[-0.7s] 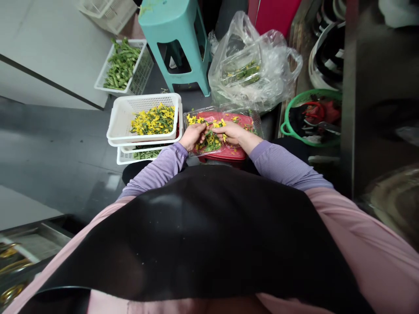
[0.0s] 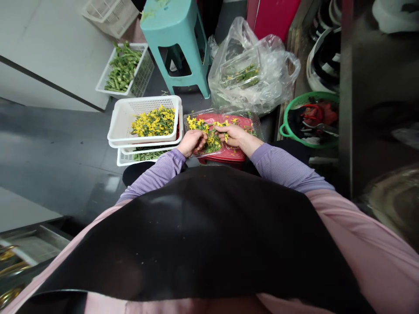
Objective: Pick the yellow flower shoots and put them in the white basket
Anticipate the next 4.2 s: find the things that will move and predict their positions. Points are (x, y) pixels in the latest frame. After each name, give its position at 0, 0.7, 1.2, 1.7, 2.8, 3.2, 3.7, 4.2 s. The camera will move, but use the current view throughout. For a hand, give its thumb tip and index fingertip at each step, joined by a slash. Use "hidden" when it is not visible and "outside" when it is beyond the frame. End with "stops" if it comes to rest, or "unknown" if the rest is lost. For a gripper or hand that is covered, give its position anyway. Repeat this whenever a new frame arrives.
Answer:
bunch of yellow flower shoots: (222, 130) (224, 131) (221, 133) (219, 131) (234, 123) (229, 130) (222, 135) (233, 126)
left hand: (204, 137)/(207, 140) (206, 130)/(205, 138) (211, 132)/(209, 133) (203, 129)/(200, 132) (207, 140)/(205, 143) (213, 147)/(212, 147) (212, 141)/(212, 143) (205, 134)/(208, 133)
right hand: (214, 129)/(215, 129) (216, 128)/(218, 129) (213, 132)/(216, 132) (212, 137)/(213, 132) (226, 113)/(228, 115) (222, 128)/(222, 123) (213, 136)/(219, 137) (224, 122)/(222, 120)

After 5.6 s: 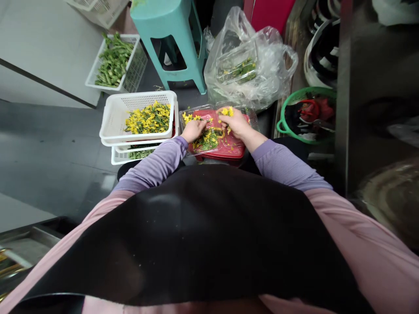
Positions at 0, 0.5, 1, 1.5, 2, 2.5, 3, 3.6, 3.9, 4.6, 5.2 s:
bunch of yellow flower shoots: (226, 117) (224, 121) (216, 129) (227, 126) (216, 127) (226, 123) (213, 127) (215, 123) (214, 124) (214, 130) (212, 128)
left hand: (208, 126)/(207, 131) (205, 129)/(206, 129) (209, 130)/(208, 133) (210, 141)/(211, 141) (207, 129)/(207, 132) (202, 133)/(205, 133) (205, 130)/(200, 132) (201, 127)/(202, 126) (200, 129)/(198, 129) (210, 125)/(205, 128) (207, 130)/(206, 131)
right hand: (215, 119)/(218, 115) (213, 124)/(218, 122) (210, 133)/(212, 131) (220, 125)/(219, 122) (210, 134)/(211, 132) (215, 116)/(220, 118) (206, 129)/(207, 126) (209, 122)/(212, 121) (207, 124)/(212, 125) (202, 131)/(208, 131) (209, 136)/(209, 133)

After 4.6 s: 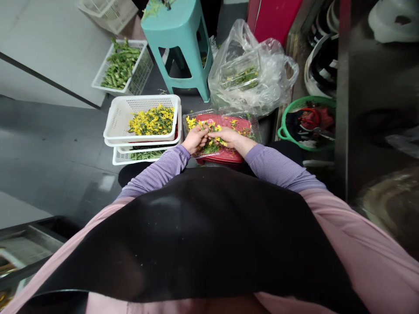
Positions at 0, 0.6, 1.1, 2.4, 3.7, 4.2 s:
left hand: (213, 129)/(208, 132) (210, 134)/(208, 135) (213, 140)/(213, 138) (205, 119)/(205, 124) (210, 134)/(209, 137) (213, 136)/(210, 138)

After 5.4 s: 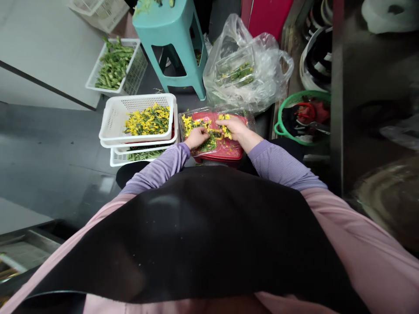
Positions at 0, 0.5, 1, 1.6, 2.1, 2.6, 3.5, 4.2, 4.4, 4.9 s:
bunch of yellow flower shoots: (225, 127) (222, 124) (221, 125) (227, 121) (212, 127) (212, 135) (218, 123) (228, 116) (227, 117) (219, 123)
left hand: (209, 136)/(209, 137) (211, 126)/(209, 129) (211, 130)/(211, 135) (205, 135)/(205, 135) (207, 129)/(204, 128) (203, 139)/(205, 140) (212, 125)/(211, 127) (201, 115)/(200, 122) (205, 123)/(204, 124) (209, 127)/(208, 128)
right hand: (214, 122)/(217, 120) (211, 113)/(218, 114) (209, 118)/(215, 116) (218, 114)/(223, 114) (207, 133)/(209, 131) (213, 142)/(216, 139) (209, 119)/(213, 117) (220, 106)/(222, 109) (222, 109)/(223, 108) (206, 119)/(212, 119)

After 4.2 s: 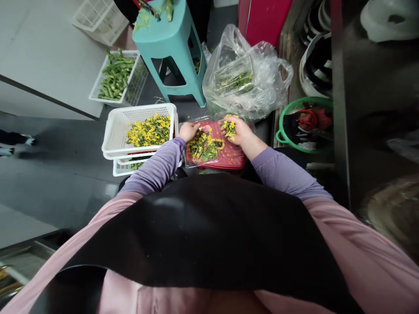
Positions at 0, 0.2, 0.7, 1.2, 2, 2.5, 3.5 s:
bunch of yellow flower shoots: (229, 128) (228, 128) (220, 135) (223, 134) (224, 134) (216, 138) (220, 142)
left hand: (202, 126)/(201, 133) (206, 133)/(205, 133) (210, 140)/(210, 140) (211, 137)/(210, 144) (202, 135)/(204, 131) (209, 133)/(208, 135) (207, 135)/(208, 137)
right hand: (221, 119)/(223, 121) (222, 121)/(224, 120) (207, 131)/(213, 130) (212, 130)/(218, 129) (213, 133)/(219, 128) (202, 138)/(204, 134) (208, 135)/(209, 136)

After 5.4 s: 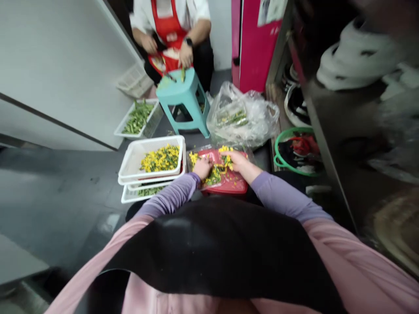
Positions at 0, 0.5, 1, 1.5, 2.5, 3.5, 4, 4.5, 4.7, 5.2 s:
bunch of yellow flower shoots: (227, 158) (225, 160) (224, 163) (225, 161) (221, 165) (220, 168) (225, 163) (222, 166) stops
left hand: (211, 166)/(212, 165) (210, 161)/(212, 162) (214, 163)/(215, 167) (209, 174)/(206, 175) (208, 166)/(209, 171) (217, 175)/(211, 177) (207, 172)/(209, 171) (213, 163)/(212, 164) (214, 161)/(214, 165) (212, 165)/(211, 166)

